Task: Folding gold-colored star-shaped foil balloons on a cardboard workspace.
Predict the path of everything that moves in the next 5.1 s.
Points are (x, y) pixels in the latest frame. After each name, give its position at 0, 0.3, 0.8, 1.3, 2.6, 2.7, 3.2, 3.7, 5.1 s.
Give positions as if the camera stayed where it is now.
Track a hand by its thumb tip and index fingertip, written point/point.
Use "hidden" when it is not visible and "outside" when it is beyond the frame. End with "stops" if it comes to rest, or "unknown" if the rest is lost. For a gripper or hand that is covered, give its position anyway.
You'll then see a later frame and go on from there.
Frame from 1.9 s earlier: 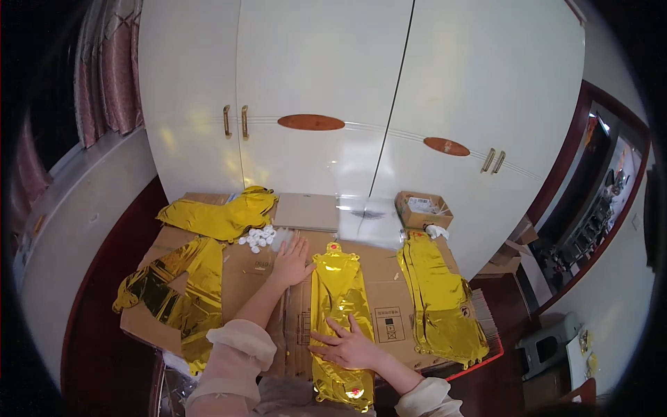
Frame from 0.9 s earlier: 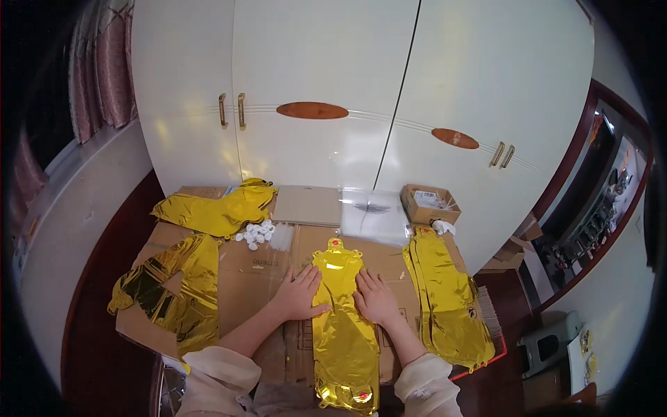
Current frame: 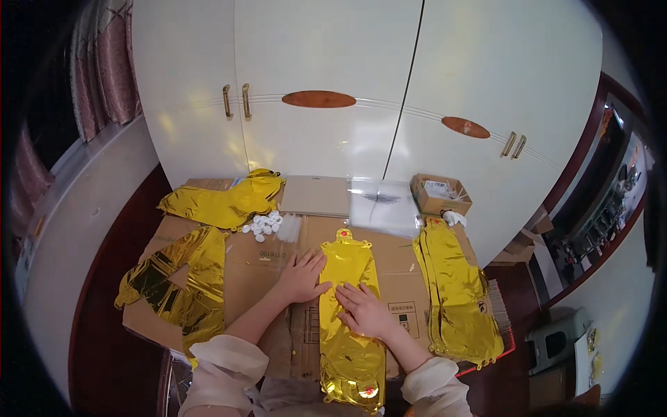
left hand: (330, 287)/(321, 257) (330, 298)/(319, 255) (353, 317)/(353, 281) (353, 319)/(361, 290) (353, 320)/(360, 291) unknown
right hand: (340, 316)/(339, 293) (343, 310)/(341, 287) (365, 290)/(365, 273) (365, 288)/(368, 270) (369, 266)/(374, 249) (369, 263)/(373, 246) (370, 249)/(381, 232) (370, 275)/(384, 245) (367, 290)/(370, 272)

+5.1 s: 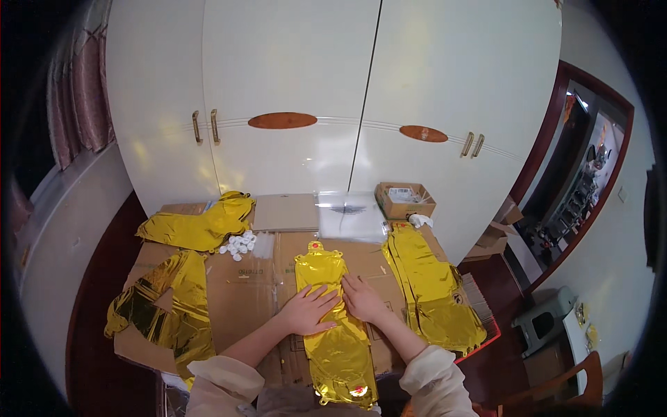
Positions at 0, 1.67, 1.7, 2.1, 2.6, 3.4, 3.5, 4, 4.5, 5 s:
gray cardboard backing card: (286, 212) (286, 212) (286, 212) (286, 211) (286, 203) (290, 193) (304, 202) (333, 298) (327, 297) (328, 300)
left hand: (334, 325)/(337, 297) (272, 226)/(271, 224) (272, 226)/(270, 224) (271, 225)/(269, 224) (275, 211)/(272, 211) (275, 203)/(276, 201) (289, 221)/(294, 214) (324, 330)/(332, 316) (317, 316)/(331, 304) (324, 324)/(335, 311)
right hand: (344, 296)/(344, 280) (343, 274)/(350, 255) (343, 274)/(349, 255) (342, 275)/(348, 256) (342, 277)/(348, 256) (345, 271)/(350, 256) (352, 263)/(355, 252) (360, 302)/(367, 274) (357, 301)/(360, 282) (352, 312)/(346, 305)

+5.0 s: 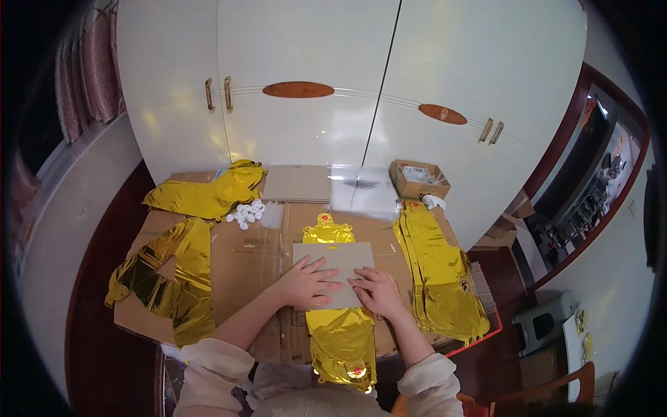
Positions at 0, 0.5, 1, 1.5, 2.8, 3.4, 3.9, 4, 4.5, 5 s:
long gold foil balloon: (339, 312) (339, 312) (339, 313) (337, 266) (332, 267) (333, 266) (334, 270) (333, 275) (331, 309) (329, 310)
gray cardboard backing card: (333, 275) (335, 275) (335, 275) (325, 323) stops
left hand: (328, 300)/(341, 287) (328, 302)/(341, 290) (329, 301)/(341, 289) (322, 293)/(336, 277) (351, 334)/(360, 306) (352, 336)/(360, 305) (351, 341)/(361, 311) (352, 347)/(362, 316) (347, 378)/(358, 352) (347, 382)/(347, 342)
right hand: (357, 290)/(352, 282) (384, 344)/(359, 323) (367, 352)/(358, 346) (352, 260)/(354, 258) (345, 259)/(348, 252) (345, 257)/(352, 235) (343, 254)/(349, 241) (343, 260)/(348, 245) (345, 303)/(355, 286) (350, 306)/(361, 277)

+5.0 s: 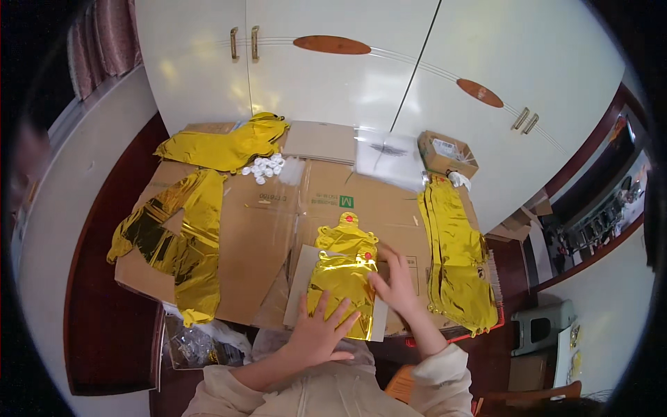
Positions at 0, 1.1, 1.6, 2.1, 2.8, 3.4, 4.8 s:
left hand: (351, 358)/(357, 316) (357, 367)/(363, 329) (354, 364)/(364, 329) (345, 359)/(349, 319) (319, 353)/(314, 312) (357, 370)/(356, 325) (348, 361)/(354, 321)
right hand: (365, 278)/(381, 248) (368, 312)/(378, 287) (364, 319)/(378, 290) (359, 327)/(376, 290) (358, 327)/(375, 291) (360, 320)/(375, 288) (379, 265)/(383, 263)

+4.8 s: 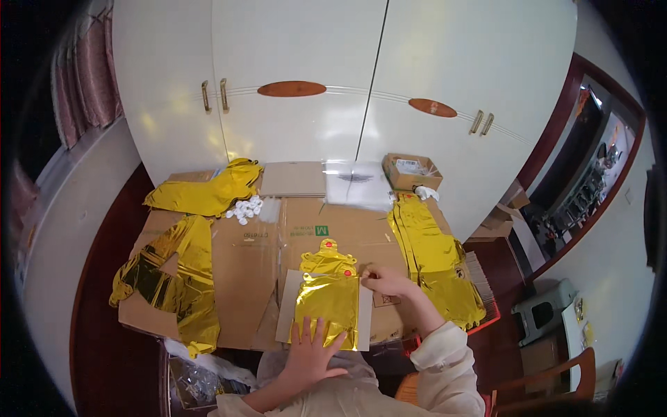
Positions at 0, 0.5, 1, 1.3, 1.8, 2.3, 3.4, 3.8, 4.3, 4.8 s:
gray cardboard backing card: (328, 309) (393, 247) (396, 260) stops
right hand: (360, 282)/(364, 280) (432, 235)/(434, 234) (378, 307)/(373, 295) (363, 315)/(354, 302) (360, 317)/(354, 308) (350, 308)/(356, 303) (348, 305)/(354, 293) (349, 303)/(353, 281) (347, 283)/(347, 268) (363, 302)/(355, 294)

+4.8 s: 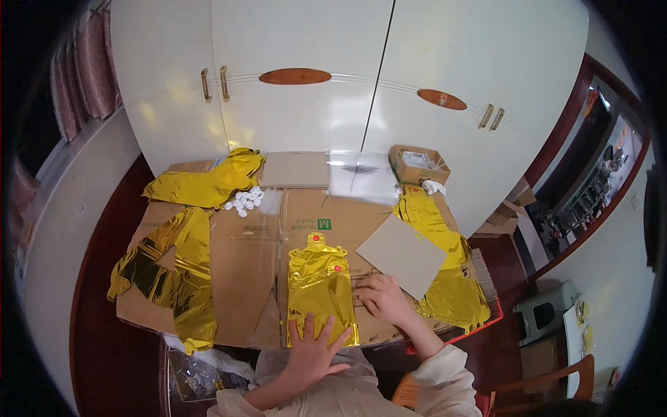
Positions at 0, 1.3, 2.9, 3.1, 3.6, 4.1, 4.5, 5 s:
left hand: (346, 368)/(348, 332) (343, 371)/(342, 332) (342, 374)/(344, 334) (342, 374)/(343, 333) (343, 370)/(342, 329) (343, 368)/(342, 329) (320, 339)/(310, 308) (303, 348)/(284, 310)
right hand: (364, 300)/(357, 291) (360, 320)/(348, 307) (348, 286)/(344, 271) (345, 270)/(341, 250) (338, 317)/(330, 294) (336, 313)/(328, 291) (351, 311)/(354, 287) (345, 329)/(354, 303)

